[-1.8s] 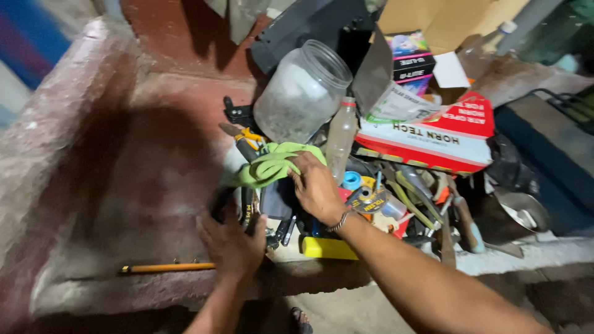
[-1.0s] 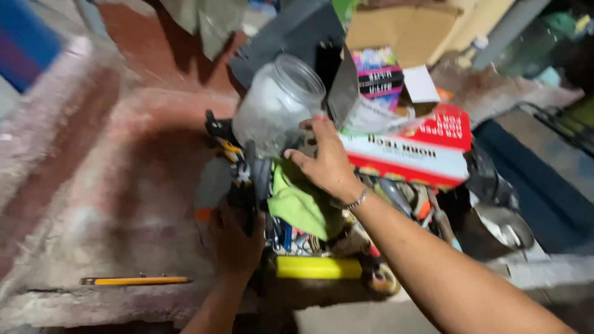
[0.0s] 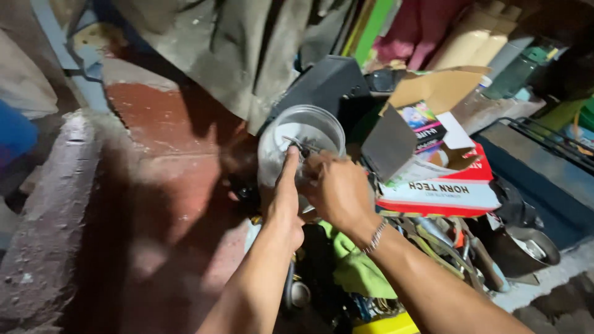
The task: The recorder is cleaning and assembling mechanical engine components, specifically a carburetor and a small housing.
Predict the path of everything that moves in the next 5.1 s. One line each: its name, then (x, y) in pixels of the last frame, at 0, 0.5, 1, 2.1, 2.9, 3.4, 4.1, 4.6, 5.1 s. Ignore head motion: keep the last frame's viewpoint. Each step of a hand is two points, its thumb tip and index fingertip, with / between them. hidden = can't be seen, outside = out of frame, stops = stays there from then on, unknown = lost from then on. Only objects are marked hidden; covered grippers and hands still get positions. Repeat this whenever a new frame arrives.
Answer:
green cloth: (360, 267) (360, 267) (341, 253) (417, 268) (390, 277) (409, 291) (387, 256) (387, 206) (319, 210)
clear plastic jar: (299, 153) (172, 177) (164, 161) stops
black-handled cutting pliers: (290, 259) (290, 259) (290, 259) (290, 259) (290, 259) (290, 259) (379, 280) (357, 260) (332, 248)
left hand: (294, 152)/(292, 172) (171, 175)/(189, 174) (243, 214)/(247, 211) (511, 324)/(504, 314) (348, 261)/(339, 247) (284, 286)/(270, 279) (384, 308)/(364, 314) (352, 281)/(347, 264) (321, 226)/(314, 200)
right hand: (303, 186)/(311, 175) (195, 225)/(185, 191) (335, 252)/(352, 227) (421, 272)/(418, 257) (389, 266)/(372, 263) outside/(392, 309) (381, 260)/(380, 252) (378, 173)/(374, 191) (310, 216)/(319, 203)

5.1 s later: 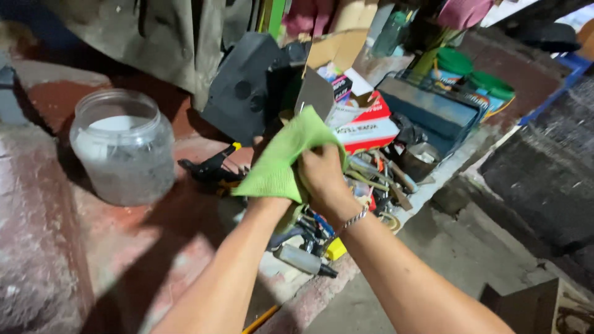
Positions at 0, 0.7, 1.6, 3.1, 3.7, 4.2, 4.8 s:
green cloth: (290, 156) (305, 215) (312, 239) (273, 240) (276, 290) (294, 217) (295, 221)
black-handled cutting pliers: (314, 183) (280, 182) (306, 196) (256, 213) (242, 204) (200, 218) (154, 233)
left hand: (302, 153)/(290, 139) (296, 181)/(292, 179) (306, 193)/(315, 193) (263, 211)/(266, 207) (236, 185)/(251, 188) (182, 217)/(144, 196) (224, 188)/(224, 177)
right hand: (294, 145)/(296, 138) (312, 177)/(296, 188) (327, 189)/(311, 193) (277, 238)/(274, 216) (280, 245)/(270, 235) (312, 200)/(298, 198) (315, 205)/(304, 199)

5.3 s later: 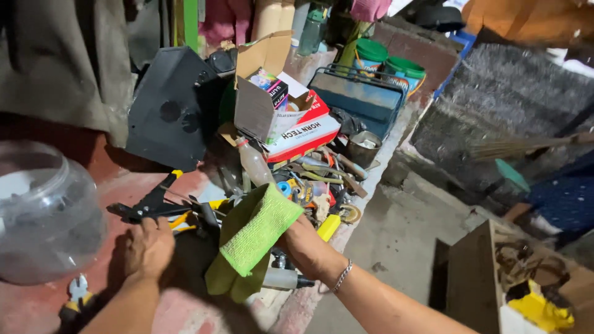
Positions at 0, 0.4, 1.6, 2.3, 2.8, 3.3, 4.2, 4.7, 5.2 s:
green cloth: (255, 237) (258, 254) (280, 223) (307, 186) (349, 195) (294, 174) (240, 214) (282, 242) (303, 220)
orange-handled combination pliers: (178, 224) (170, 238) (263, 187) (295, 161) (285, 152) (258, 173) (210, 202) (243, 221) (304, 219)
left hand: (164, 232)/(160, 226) (162, 242)/(163, 229) (258, 166)/(250, 176) (282, 161)/(281, 179) (248, 134)/(270, 173) (270, 191)/(278, 173) (217, 223)/(238, 229) (250, 240)/(236, 246) (287, 223)/(306, 198)
right hand: (274, 211)/(260, 207) (279, 222)/(263, 225) (271, 181)/(259, 182) (302, 182)/(300, 185) (358, 143)/(345, 143) (293, 156)/(288, 143) (222, 218)/(225, 203) (260, 225)/(254, 227) (295, 214)/(302, 225)

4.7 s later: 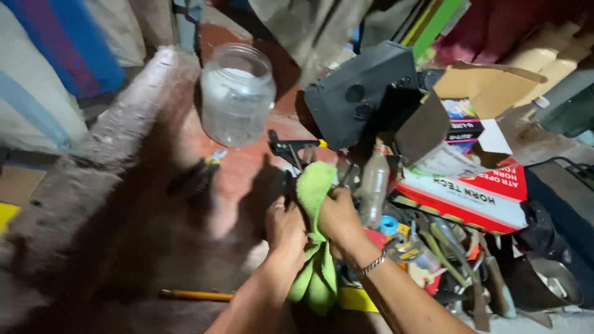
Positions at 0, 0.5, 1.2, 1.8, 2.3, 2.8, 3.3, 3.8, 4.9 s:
green cloth: (316, 223) (351, 226) (349, 244) (333, 217) (460, 175) (507, 206) (389, 164) (418, 186) (334, 236)
orange-handled combination pliers: (299, 176) (319, 196) (302, 193) (237, 184) (172, 181) stops
black metal wrench: hidden hidden hidden hidden (285, 190) (296, 163) (335, 165) (392, 167) (358, 158)
left hand: (296, 198)/(286, 195) (323, 202)/(361, 201) (313, 197)/(304, 184) (257, 197)/(248, 193) (232, 170)/(220, 164) (302, 165)/(291, 175) (419, 184)/(413, 172) (427, 163)/(422, 175) (364, 142)/(363, 159)
right hand: (308, 191)/(307, 193) (348, 214)/(346, 228) (350, 235)/(335, 238) (352, 201)/(339, 184) (445, 163)/(466, 143) (555, 196)/(538, 174) (394, 158)/(386, 152) (427, 128)/(416, 135) (350, 196)/(350, 167)

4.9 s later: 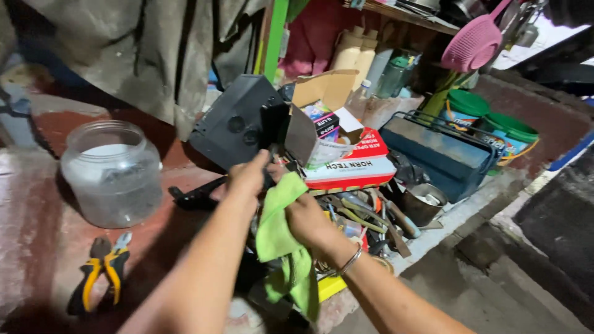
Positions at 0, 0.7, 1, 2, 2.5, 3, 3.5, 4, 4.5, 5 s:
green cloth: (283, 232) (285, 230) (277, 239) (281, 249) (298, 225) (302, 207) (269, 223) (255, 232) (258, 196) (248, 191)
black metal wrench: (275, 169) (276, 159) (280, 179) (249, 268) (139, 249) (130, 289) stops
black rivet gun with yellow grips: (195, 197) (195, 197) (195, 197) (195, 197) (195, 197) (195, 197) (197, 197) (204, 200) (224, 197) (235, 207)
left hand: (273, 154)/(279, 167) (292, 171)/(289, 176) (270, 155)/(285, 170) (258, 233)/(255, 220) (161, 251)/(130, 241) (235, 224)/(231, 229) (209, 222)/(193, 187) (213, 214)/(199, 201) (229, 211)/(227, 209) (250, 227)/(238, 215)
right hand: (280, 195)/(270, 175) (284, 198)/(276, 202) (279, 205)/(270, 211) (287, 223)/(281, 218) (320, 184)/(301, 186) (342, 175)/(322, 167) (305, 190)/(284, 188) (285, 198)/(266, 199) (286, 160)/(272, 156) (253, 172)/(262, 160)

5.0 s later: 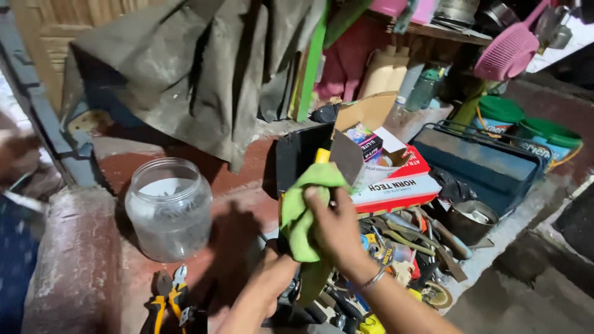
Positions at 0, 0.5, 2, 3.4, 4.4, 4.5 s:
green cloth: (306, 212) (322, 150) (334, 146) (309, 142) (328, 204) (345, 201)
black rivet gun with yellow grips: (292, 227) (294, 199) (301, 167) (270, 108) (279, 173) (280, 191)
left hand: (310, 247)/(291, 234) (319, 219)/(276, 200) (319, 173)/(321, 189) (270, 104)/(280, 81) (309, 183)/(324, 177) (312, 210)/(320, 191)
right hand: (311, 192)/(316, 180) (330, 131)/(321, 140) (349, 149)/(349, 122) (313, 163)/(310, 141) (336, 155)/(328, 152) (359, 136)/(351, 139)

